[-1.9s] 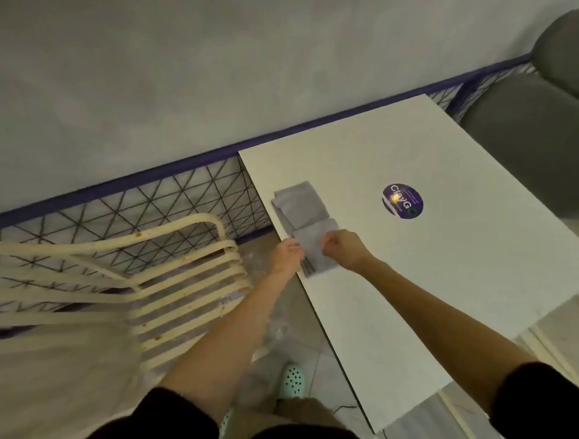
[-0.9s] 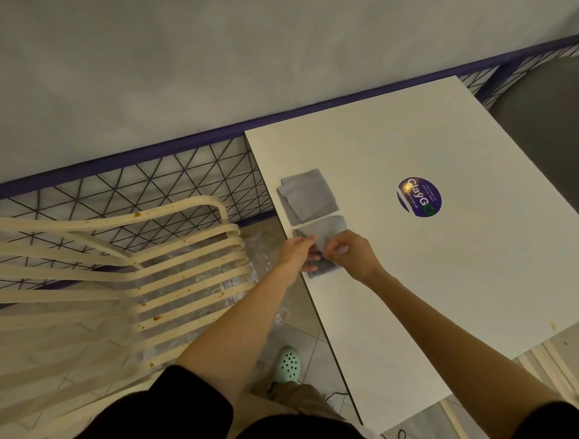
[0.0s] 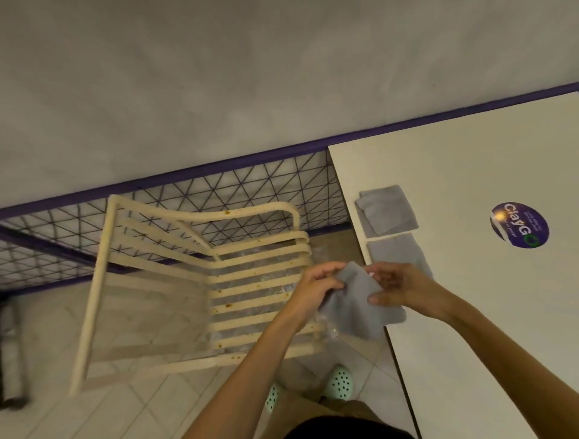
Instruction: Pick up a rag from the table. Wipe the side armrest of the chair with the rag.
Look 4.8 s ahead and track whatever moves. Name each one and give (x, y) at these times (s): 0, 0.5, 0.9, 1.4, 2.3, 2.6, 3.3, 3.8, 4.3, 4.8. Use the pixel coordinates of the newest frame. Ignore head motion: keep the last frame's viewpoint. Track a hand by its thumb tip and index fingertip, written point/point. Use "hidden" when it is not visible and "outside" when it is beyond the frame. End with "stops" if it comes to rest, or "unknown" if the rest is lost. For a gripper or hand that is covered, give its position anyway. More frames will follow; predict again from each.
gray cloth rag: (358, 302) (266, 336) (236, 344) (174, 347) (220, 338) (240, 341) (265, 364) (264, 366) (265, 362) (252, 363)
left hand: (342, 285)/(355, 270) (257, 322)/(260, 325) (197, 332)/(204, 335) (157, 334)/(169, 333) (210, 345)/(215, 338) (219, 362)/(225, 359) (190, 390)/(179, 380) (180, 377)/(179, 371) (187, 372)/(186, 366) (187, 371)/(186, 365)
right hand: (369, 302)/(360, 275) (285, 334)/(285, 319) (258, 327)/(274, 320) (169, 347)/(162, 337) (224, 339)/(210, 327) (238, 343)/(232, 339) (268, 374)/(259, 361) (260, 384)/(255, 364) (264, 372)/(261, 361) (254, 368)/(249, 359)

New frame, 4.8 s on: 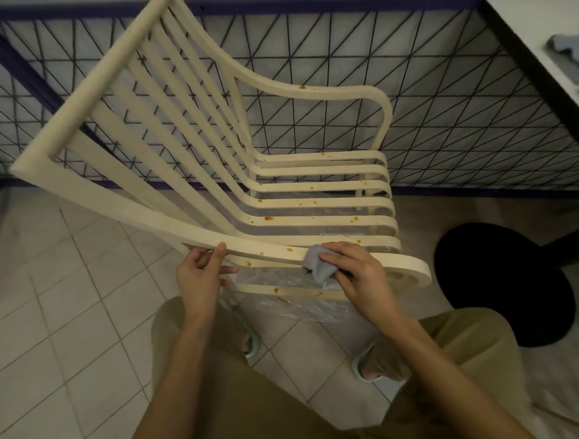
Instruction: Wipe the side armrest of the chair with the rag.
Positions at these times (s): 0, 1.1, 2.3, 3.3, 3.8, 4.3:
gray cloth rag: (321, 263) (304, 257) (332, 259) (281, 259) (266, 257) (244, 256)
left hand: (220, 245)/(217, 242) (221, 245)/(217, 242) (220, 245)/(218, 243) (198, 245)/(202, 245) (176, 238)/(175, 241) (154, 232)/(153, 226)
right hand: (329, 267)/(321, 253) (312, 268)/(303, 252) (339, 260)/(334, 243) (289, 268)/(285, 244) (274, 268)/(267, 241) (251, 274)/(243, 244)

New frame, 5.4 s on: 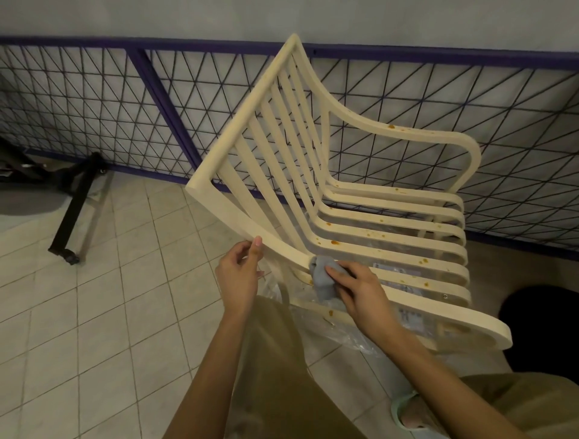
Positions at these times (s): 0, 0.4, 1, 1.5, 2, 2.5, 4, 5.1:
gray cloth rag: (327, 277) (265, 247) (245, 240) (303, 264) (252, 244) (249, 244) (297, 269) (437, 315)
left hand: (254, 239)/(256, 238) (239, 235)/(252, 233) (205, 206)/(199, 194) (261, 244)/(255, 237) (236, 223)/(246, 222) (236, 231)/(253, 235) (268, 278)/(265, 262) (358, 292)/(353, 275)
right hand: (334, 286)/(325, 265) (271, 249)/(262, 232) (244, 237)/(242, 222) (311, 276)/(299, 257) (252, 261)/(259, 214) (252, 239)/(257, 210) (307, 262)/(299, 248) (443, 321)/(441, 293)

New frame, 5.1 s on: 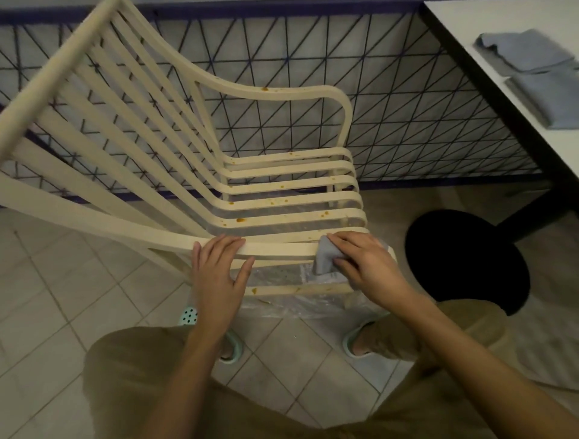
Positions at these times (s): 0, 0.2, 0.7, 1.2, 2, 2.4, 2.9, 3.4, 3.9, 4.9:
gray cloth rag: (329, 255) (318, 256) (268, 256) (337, 255) (259, 257) (337, 259) (334, 252) (261, 254) (277, 256) (248, 257)
left hand: (250, 256)/(244, 242) (253, 255)/(245, 242) (249, 255)/(245, 243) (250, 254)/(245, 242) (240, 252)/(242, 243) (240, 253)/(243, 242) (241, 253)/(244, 242) (227, 255)/(234, 242) (207, 251)/(211, 251) (200, 251)/(200, 251)
right hand: (336, 259)/(329, 234) (321, 259)/(318, 235) (275, 259)/(273, 239) (337, 258)/(333, 237) (262, 242)/(273, 247) (342, 243)/(342, 246) (336, 232)/(348, 251) (264, 231)/(278, 252) (283, 258)/(277, 237) (256, 260)/(247, 237)

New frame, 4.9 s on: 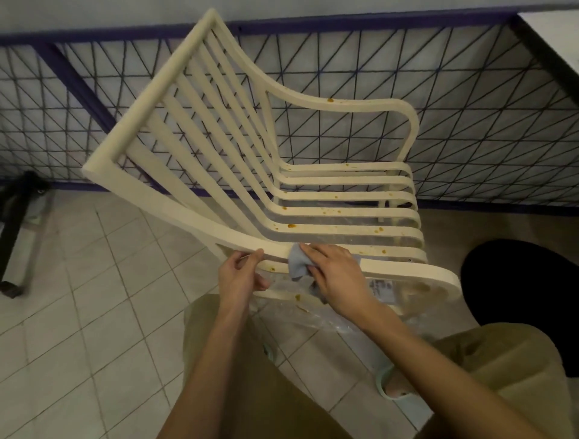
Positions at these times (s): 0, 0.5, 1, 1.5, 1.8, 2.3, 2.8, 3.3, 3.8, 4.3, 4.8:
gray cloth rag: (303, 263) (229, 248) (151, 177) (95, 149) (99, 121) (124, 115) (139, 100) (133, 89) (134, 96) stops
left hand: (259, 252)/(259, 251) (186, 241)/(193, 240) (64, 160)/(71, 150) (99, 154)/(115, 160) (77, 120)/(75, 110) (110, 103)/(108, 86) (141, 117)/(142, 129) (92, 108)/(93, 105) (93, 120)/(91, 93) (78, 101)/(80, 95) (86, 104)/(96, 98)
right hand: (311, 268)/(304, 243) (236, 249)/(229, 221) (152, 159)/(134, 146) (98, 142)/(79, 135) (106, 118)/(91, 121) (130, 113)/(104, 104) (135, 102)/(129, 109) (97, 97)/(111, 119) (127, 71)/(141, 97) (104, 95)/(112, 119) (92, 121)/(89, 129)

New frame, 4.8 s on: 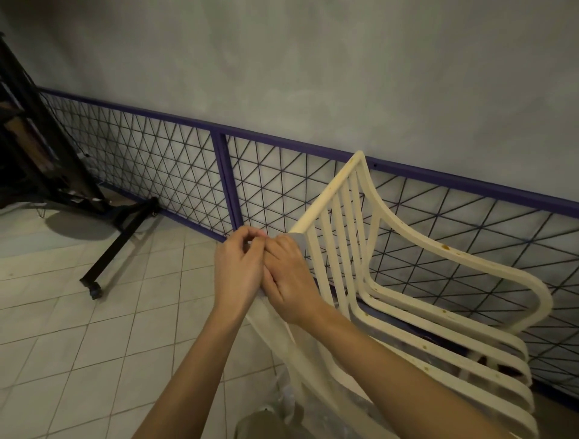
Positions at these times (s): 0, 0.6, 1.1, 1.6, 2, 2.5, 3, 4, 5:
gray cloth rag: (295, 243) (299, 222) (297, 240) (305, 227) (306, 222) (316, 204) (301, 224) (331, 188) (321, 197)
left hand: (259, 237)/(268, 235) (275, 238)/(283, 245) (267, 230)/(275, 240) (282, 232)/(280, 235) (293, 246)/(291, 238) (308, 228)/(296, 230) (300, 237)/(296, 229) (331, 204)/(320, 208) (322, 206)/(322, 209)
right hand: (260, 256)/(249, 252) (302, 205)/(299, 220) (282, 233)/(275, 238) (286, 242)/(274, 237) (309, 209)/(298, 213) (322, 191)/(314, 198) (303, 215)/(297, 210) (332, 182)/(331, 185) (323, 187)/(313, 191)

